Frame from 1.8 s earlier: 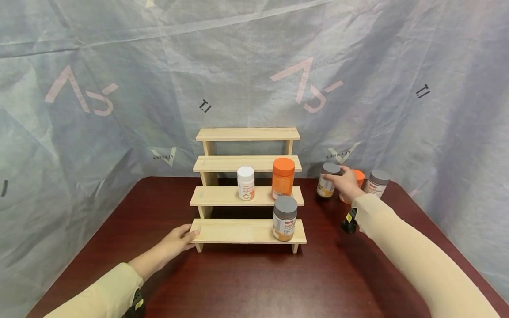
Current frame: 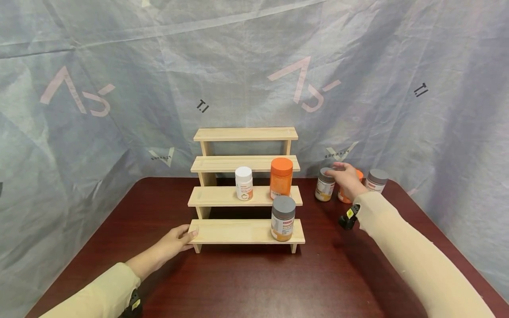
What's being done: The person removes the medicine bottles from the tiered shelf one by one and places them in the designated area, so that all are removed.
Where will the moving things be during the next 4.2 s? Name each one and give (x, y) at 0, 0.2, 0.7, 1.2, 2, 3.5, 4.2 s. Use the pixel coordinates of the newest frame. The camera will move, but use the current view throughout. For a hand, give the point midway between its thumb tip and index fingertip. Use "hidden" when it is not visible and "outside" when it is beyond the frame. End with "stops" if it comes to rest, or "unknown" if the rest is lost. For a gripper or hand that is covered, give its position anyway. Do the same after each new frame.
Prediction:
right hand: (332, 166) (334, 163) (330, 151) (313, 151) (289, 161) (279, 176) (282, 175)

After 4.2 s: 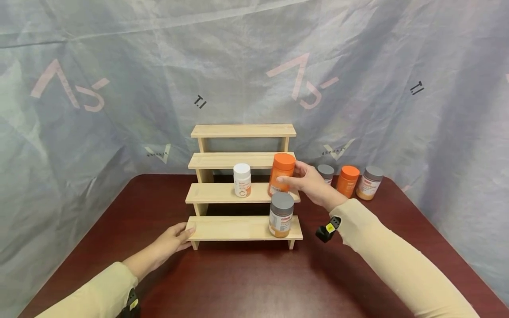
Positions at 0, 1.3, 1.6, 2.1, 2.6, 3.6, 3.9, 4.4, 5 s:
large orange medicine bottle: (282, 174) (303, 174) (310, 172) (327, 174) (342, 177) (359, 182) (363, 184) (369, 184) (375, 190)
right hand: (280, 172) (303, 167) (310, 164) (327, 165) (342, 169) (357, 173) (362, 176) (369, 176) (375, 182)

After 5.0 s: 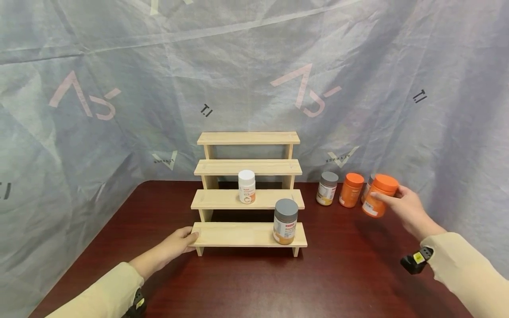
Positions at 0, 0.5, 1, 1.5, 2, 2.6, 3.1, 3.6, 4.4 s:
large orange medicine bottle: (379, 196) (387, 199) (397, 207) stops
right hand: (379, 189) (388, 192) (400, 200) (399, 203) (398, 201) (403, 192) (403, 182) (398, 177) (378, 167)

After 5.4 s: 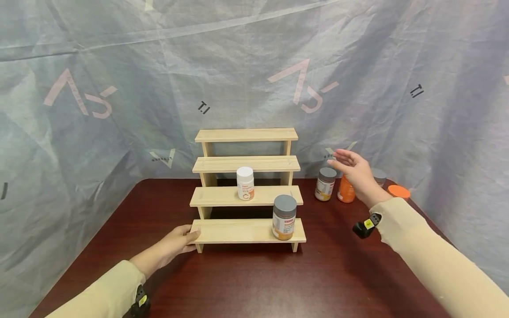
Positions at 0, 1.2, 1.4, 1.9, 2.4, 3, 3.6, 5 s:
small white medicine bottle: (245, 184) (245, 184) (245, 184) (245, 184) (245, 184) (245, 183) (245, 183) (254, 171)
right hand: (335, 153) (298, 157) (291, 160) (269, 167) (252, 176) (244, 185) (245, 186) (253, 172)

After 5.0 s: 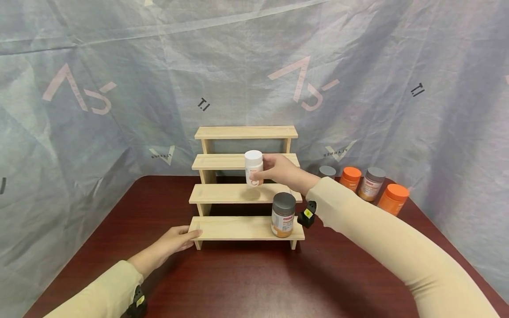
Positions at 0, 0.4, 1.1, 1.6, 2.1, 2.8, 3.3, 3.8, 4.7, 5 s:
small white medicine bottle: (254, 169) (265, 166) (275, 166) (284, 166) (298, 164) (320, 171) (327, 180) (335, 186) (345, 191) (353, 193)
right hand: (253, 170) (263, 167) (275, 164) (285, 163) (298, 162) (322, 167) (329, 178) (336, 183) (346, 189) (353, 190)

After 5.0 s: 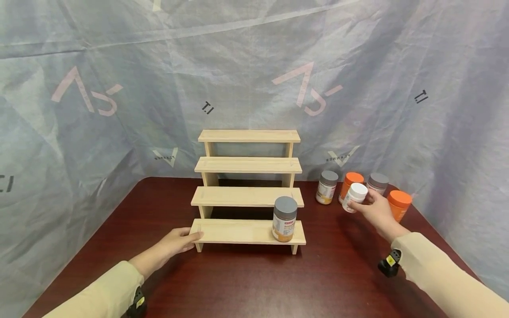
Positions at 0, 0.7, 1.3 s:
small white medicine bottle: (355, 198) (364, 206) (364, 210)
right hand: (355, 195) (366, 205) (367, 210)

